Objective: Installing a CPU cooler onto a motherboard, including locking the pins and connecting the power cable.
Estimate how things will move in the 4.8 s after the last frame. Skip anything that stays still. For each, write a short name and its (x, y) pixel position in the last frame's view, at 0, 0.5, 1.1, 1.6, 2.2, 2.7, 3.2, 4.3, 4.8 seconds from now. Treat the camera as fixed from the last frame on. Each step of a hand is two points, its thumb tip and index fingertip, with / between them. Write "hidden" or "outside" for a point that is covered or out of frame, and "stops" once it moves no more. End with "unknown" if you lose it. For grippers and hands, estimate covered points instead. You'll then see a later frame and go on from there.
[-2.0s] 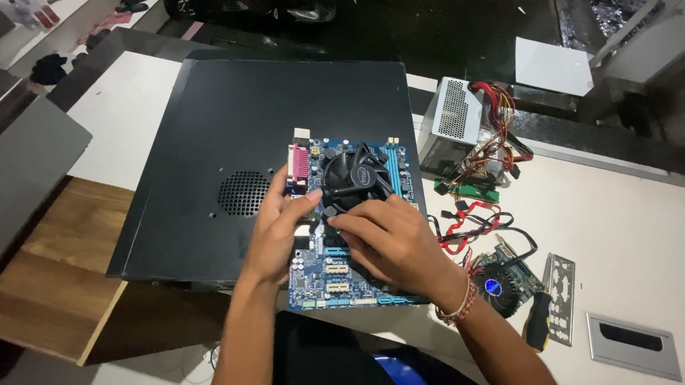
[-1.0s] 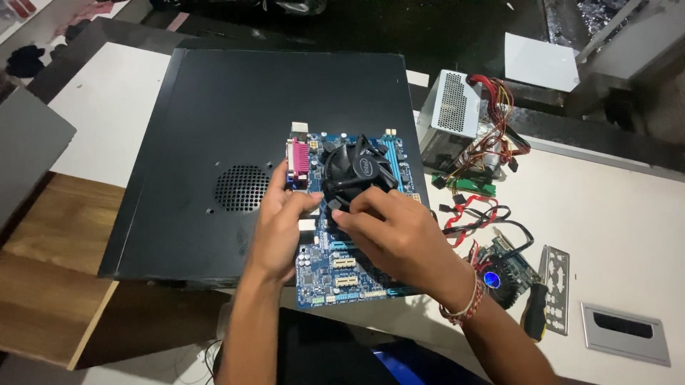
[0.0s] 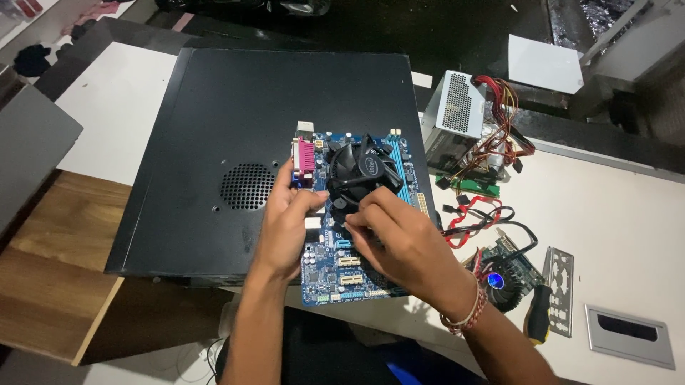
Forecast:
left hand: (326, 197)/(308, 154) (322, 194)/(306, 154) (321, 195)/(305, 155) (321, 195)/(307, 153) (315, 197)/(299, 159) (314, 189)/(300, 151) (319, 191)/(305, 149) stops
right hand: (354, 226)/(351, 221) (361, 222)/(339, 214) (361, 219)/(334, 210) (362, 219)/(330, 210) (355, 221)/(330, 214) (346, 224)/(327, 225) (344, 227)/(325, 232) (401, 181)/(418, 139) (393, 199)/(413, 141)

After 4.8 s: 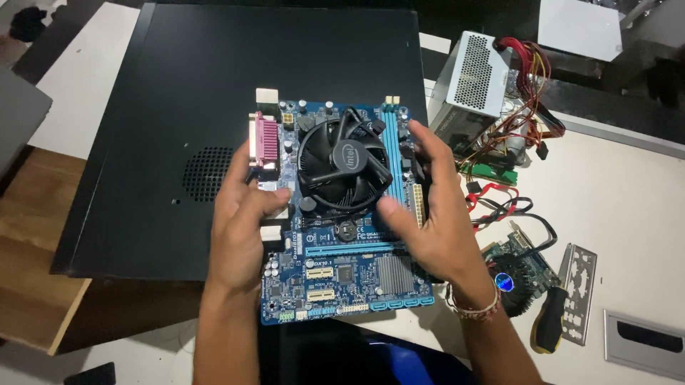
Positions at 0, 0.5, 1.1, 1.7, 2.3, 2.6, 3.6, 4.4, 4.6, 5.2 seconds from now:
left hand: (288, 195)/(274, 128) (321, 217)/(281, 133) (296, 198)/(285, 135) (288, 179)/(293, 135) (283, 175)/(288, 136) (287, 182)/(286, 142) (308, 162)/(282, 164) (242, 161)/(246, 147) (249, 166)/(250, 149) (288, 178)/(283, 150)
right hand: (380, 202)/(412, 125) (370, 213)/(391, 137) (370, 212)/(382, 146) (372, 210)/(381, 149) (394, 196)/(393, 144) (458, 169)/(446, 156) (423, 254)/(424, 253) (435, 258)/(417, 248) (451, 262)/(444, 259) (458, 285)/(475, 272)

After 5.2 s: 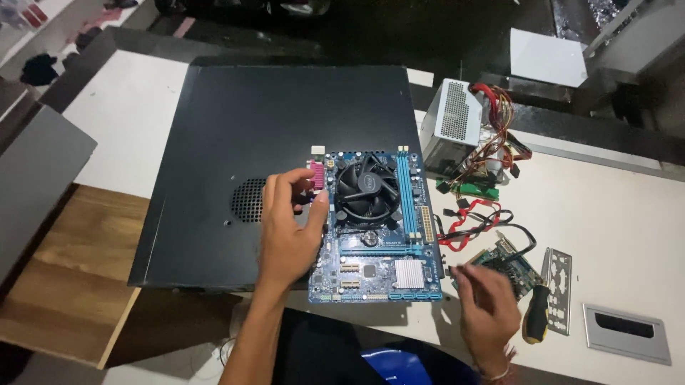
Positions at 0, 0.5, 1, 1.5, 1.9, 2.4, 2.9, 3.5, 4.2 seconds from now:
silver coin cell battery: hidden hidden (469, 263) (393, 230) (386, 233) (380, 235) (379, 235) (379, 236) hidden
left hand: (324, 197)/(317, 177) (329, 199)/(324, 178) (343, 216)/(341, 188) (367, 240)/(366, 218) (379, 245)/(380, 225) stops
right hand: (456, 281)/(468, 269) (443, 301)/(451, 284) (474, 266)/(491, 253) (393, 238)/(397, 224) (385, 239)/(387, 224) (383, 243)/(383, 227) (385, 242)/(384, 227) (383, 249)/(380, 226) (384, 247)/(376, 232)

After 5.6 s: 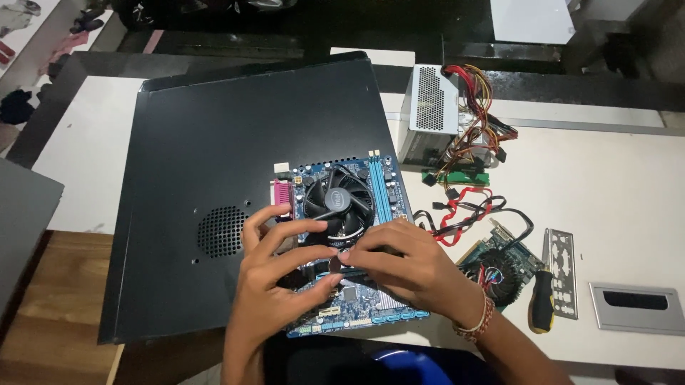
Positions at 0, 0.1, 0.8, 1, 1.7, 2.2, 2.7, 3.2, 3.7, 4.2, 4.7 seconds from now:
left hand: (341, 275)/(336, 254) (342, 277)/(337, 255) (346, 283)/(342, 264) (344, 285)/(342, 264) (345, 285)/(344, 267) (335, 270)/(337, 259) (334, 258)/(331, 251) (336, 261)/(336, 251) (329, 257)/(325, 244) (340, 266)/(336, 246) (338, 262)/(337, 248)
right hand: (361, 268)/(346, 257) (356, 270)/(340, 259) (356, 273)/(333, 267) (355, 273)/(334, 267) (354, 277)/(338, 269) (356, 269)/(344, 257) (360, 262)/(342, 252) (352, 265)/(343, 247) stops

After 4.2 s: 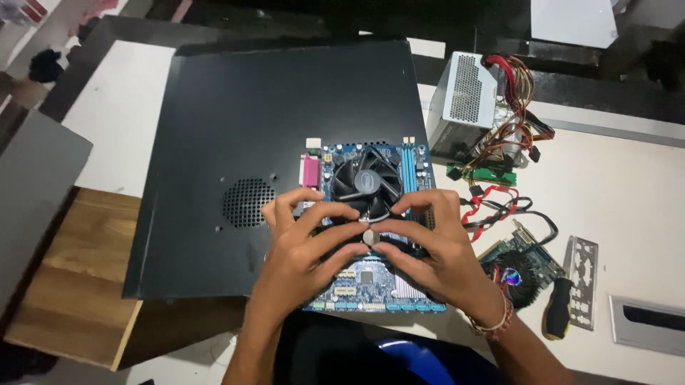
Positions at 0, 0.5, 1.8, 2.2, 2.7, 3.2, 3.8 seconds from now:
right hand: (376, 246)/(374, 223) (374, 252)/(374, 226) (403, 233)/(383, 234) (402, 231)/(381, 232) (403, 230)/(384, 230) (398, 239)/(382, 233) (396, 237)/(380, 237)

